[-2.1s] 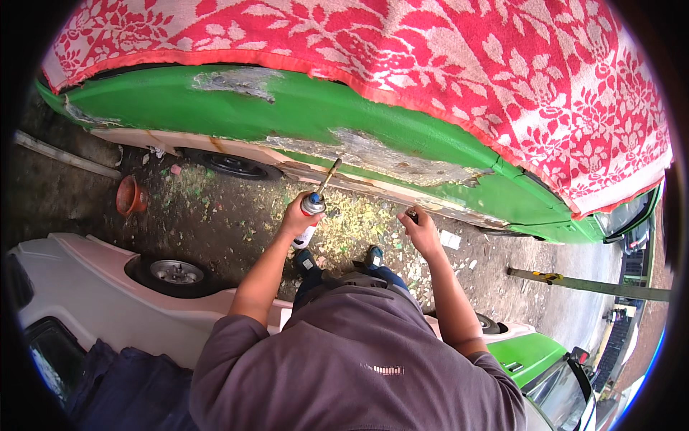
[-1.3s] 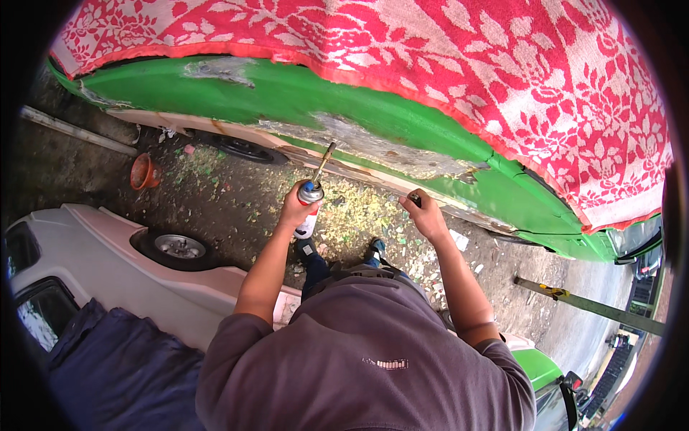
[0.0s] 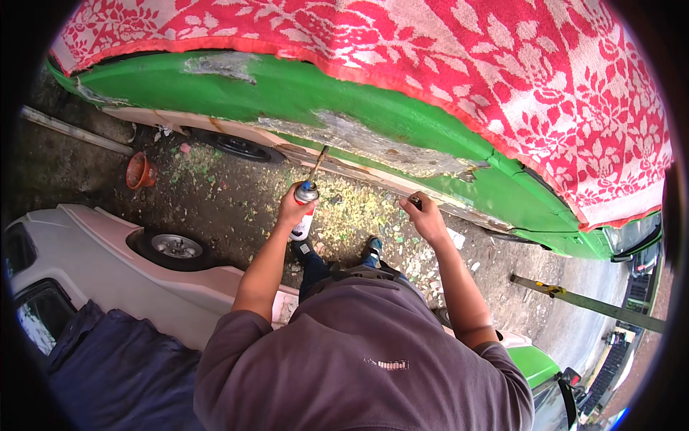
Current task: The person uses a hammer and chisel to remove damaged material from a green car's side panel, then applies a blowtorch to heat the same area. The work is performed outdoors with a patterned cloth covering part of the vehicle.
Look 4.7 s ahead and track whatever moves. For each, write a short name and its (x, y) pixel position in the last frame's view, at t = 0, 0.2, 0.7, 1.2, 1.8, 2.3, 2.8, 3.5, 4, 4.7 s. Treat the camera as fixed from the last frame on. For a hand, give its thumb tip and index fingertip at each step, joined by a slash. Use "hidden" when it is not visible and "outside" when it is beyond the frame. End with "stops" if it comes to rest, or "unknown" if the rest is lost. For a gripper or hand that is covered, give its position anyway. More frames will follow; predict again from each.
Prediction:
gas canister blowtorch: (306, 195) (302, 191) (306, 192) (315, 195) (327, 195) (329, 195) (334, 198) (346, 200) (359, 200) (368, 202)
dark-handled chisel: (416, 201) (415, 203) (414, 202) (420, 203) (424, 207) (427, 209) (428, 209) (444, 210) (458, 209) (463, 210)
left hand: (315, 201)/(306, 186) (312, 196)/(303, 183) (316, 197)/(307, 184) (325, 202)/(317, 187) (337, 202)/(330, 188) (339, 203)/(333, 188) (342, 207)/(335, 189) (355, 211)/(348, 191) (369, 211)/(360, 190) (378, 214)/(370, 193)
right hand: (402, 202)/(410, 206) (402, 203)/(410, 206) (401, 202)/(410, 206) (407, 204)/(414, 208) (412, 207)/(418, 212) (416, 209)/(422, 214) (416, 209)/(422, 213) (433, 210)/(437, 215) (449, 209)/(452, 214) (453, 209)/(455, 214)

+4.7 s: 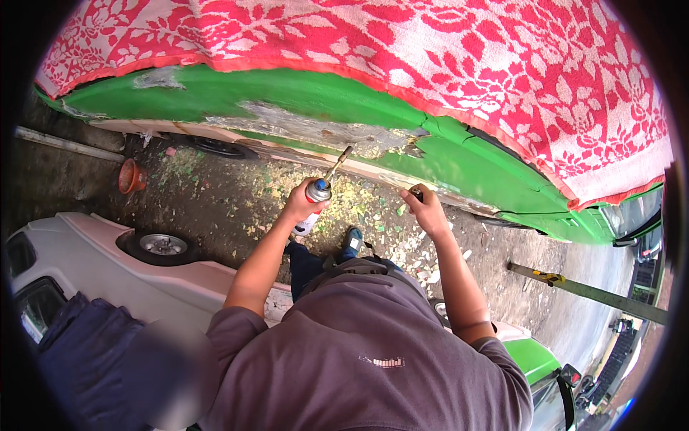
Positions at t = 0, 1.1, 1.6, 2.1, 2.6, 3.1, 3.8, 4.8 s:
gas canister blowtorch: (318, 192) (323, 196) (324, 198) (327, 194) (325, 195) (331, 196) (338, 197) (337, 194)
dark-handled chisel: (417, 194) (415, 222) (422, 213) (425, 211) stops
left hand: (328, 203)/(320, 182) (328, 209)/(325, 185) (328, 211)/(326, 188) (332, 207)/(329, 185) (330, 207)/(327, 186) (334, 209)/(333, 186) (340, 210)/(339, 186) (342, 209)/(340, 183)
right hand: (403, 193)/(410, 199) (402, 218)/(409, 225) (410, 210)/(416, 216) (412, 209)/(418, 216) stops

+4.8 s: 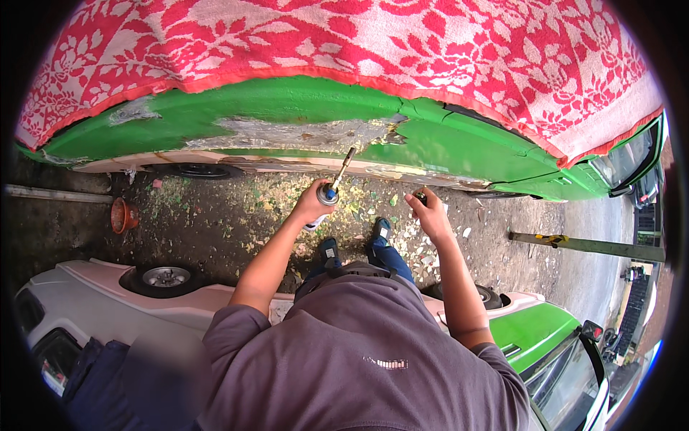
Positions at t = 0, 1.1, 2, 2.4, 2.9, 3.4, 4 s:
gas canister blowtorch: (327, 195) (328, 192) (343, 194) (343, 194) (346, 193) (348, 197) (353, 197)
dark-handled chisel: (420, 197) (421, 199) (428, 204) (428, 206) (431, 213) (442, 203) (447, 194)
left hand: (335, 208)/(329, 184) (336, 206)/(329, 181) (348, 208)/(344, 182) (348, 208)/(344, 184) (352, 207)/(348, 182) (357, 211)/(350, 186) (362, 210)/(353, 184)
right hand: (408, 196)/(413, 201) (408, 198)/(413, 202) (416, 202)/(420, 207) (416, 204)/(421, 209) (419, 210)/(422, 215) (430, 203)/(434, 208) (437, 195)/(440, 199)

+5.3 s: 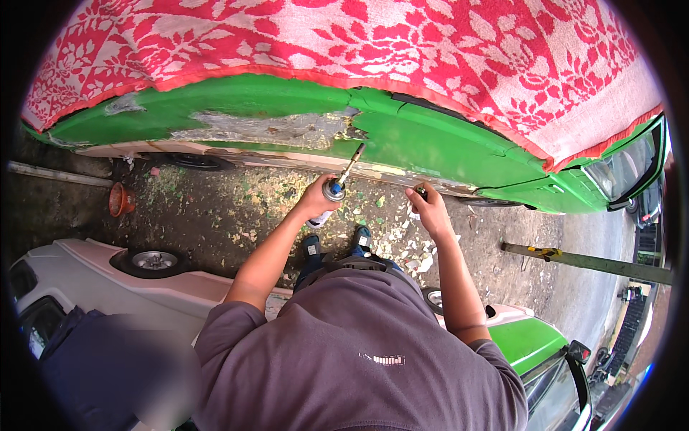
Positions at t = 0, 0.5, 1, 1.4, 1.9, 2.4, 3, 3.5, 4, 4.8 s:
gas canister blowtorch: (333, 192) (323, 192) (315, 194) (318, 194) (317, 199) (321, 198) (318, 195) (321, 197) (325, 197) (331, 196)
dark-handled chisel: (421, 191) (418, 190) (416, 188) (414, 187) (417, 183) (414, 194) (416, 199) (404, 187) (407, 181) (413, 182)
left hand: (341, 207)/(334, 178) (332, 206)/(326, 181) (326, 205)/(318, 182) (328, 206)/(319, 183) (329, 210)/(318, 188) (330, 210)/(322, 187) (327, 208)/(321, 185) (331, 209)/(323, 186) (335, 210)/(327, 187) (341, 210)/(334, 185)
right hand: (407, 191)/(413, 196) (406, 190)/(410, 195) (404, 189)/(409, 194) (402, 187)/(407, 193) (405, 185)/(411, 189) (399, 194)/(406, 197) (403, 199)/(409, 204) (391, 189)/(398, 192) (395, 183)/(400, 187) (401, 183)/(407, 189)

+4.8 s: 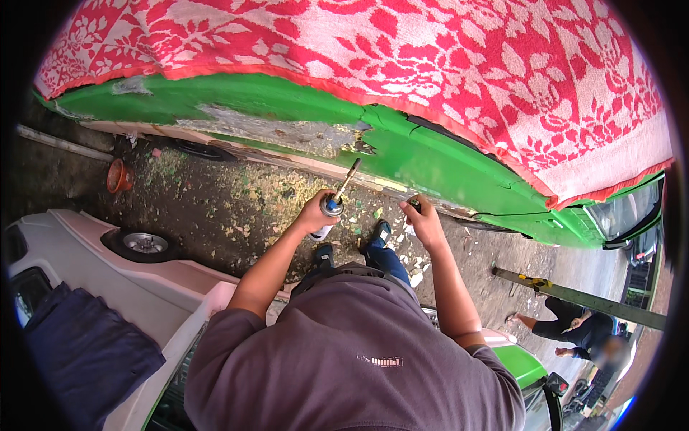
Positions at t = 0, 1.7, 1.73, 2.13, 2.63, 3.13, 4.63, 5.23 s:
gas canister blowtorch: (331, 206) (322, 213) (323, 213) (317, 212) (282, 211) (233, 187) (106, 166) (90, 147)
dark-handled chisel: (415, 204) (412, 205) (412, 205) (412, 200) (374, 183) (300, 157) (108, 120) (96, 118)
left hand: (338, 221)/(334, 195) (330, 226)/(324, 203) (330, 226)/(324, 203) (328, 224)/(320, 201) (294, 222)/(282, 199) (245, 193)/(227, 175) (110, 163)/(103, 160) (93, 144)/(88, 143)
right hand: (402, 203)/(408, 210) (400, 205)/(405, 209) (400, 205)/(405, 209) (399, 200)/(404, 205) (358, 184)/(366, 186) (281, 166)/(294, 165) (104, 126)/(108, 126) (92, 126)/(95, 126)

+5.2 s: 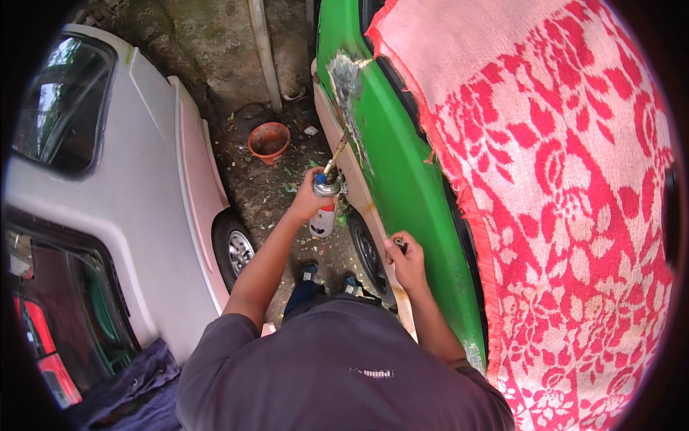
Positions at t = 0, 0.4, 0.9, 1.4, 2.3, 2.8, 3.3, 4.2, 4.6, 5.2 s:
gas canister blowtorch: (325, 189) (321, 187) (321, 191) (322, 187) (319, 180) (319, 181) (321, 195) (325, 206) (322, 208) (327, 217)
dark-handled chisel: (401, 246) (391, 229) (380, 231) (377, 234) (377, 231) (376, 231) (376, 234) (377, 240) stops
left hand: (336, 202)/(324, 173) (329, 200)/(324, 175) (325, 206)/(326, 180) (325, 201)/(325, 177) (322, 191)/(322, 167) (322, 193)/(321, 170) (324, 209)/(326, 186) (327, 219)/(330, 196) (325, 222)/(328, 200) (327, 229)/(332, 205)
right hand: (385, 241)/(388, 247) (375, 222)/(377, 227) (366, 223)/(368, 229) (364, 226)/(366, 230) (363, 223)/(365, 227) (362, 223)/(364, 228) (363, 226)/(364, 231) (365, 232)/(366, 237) stops

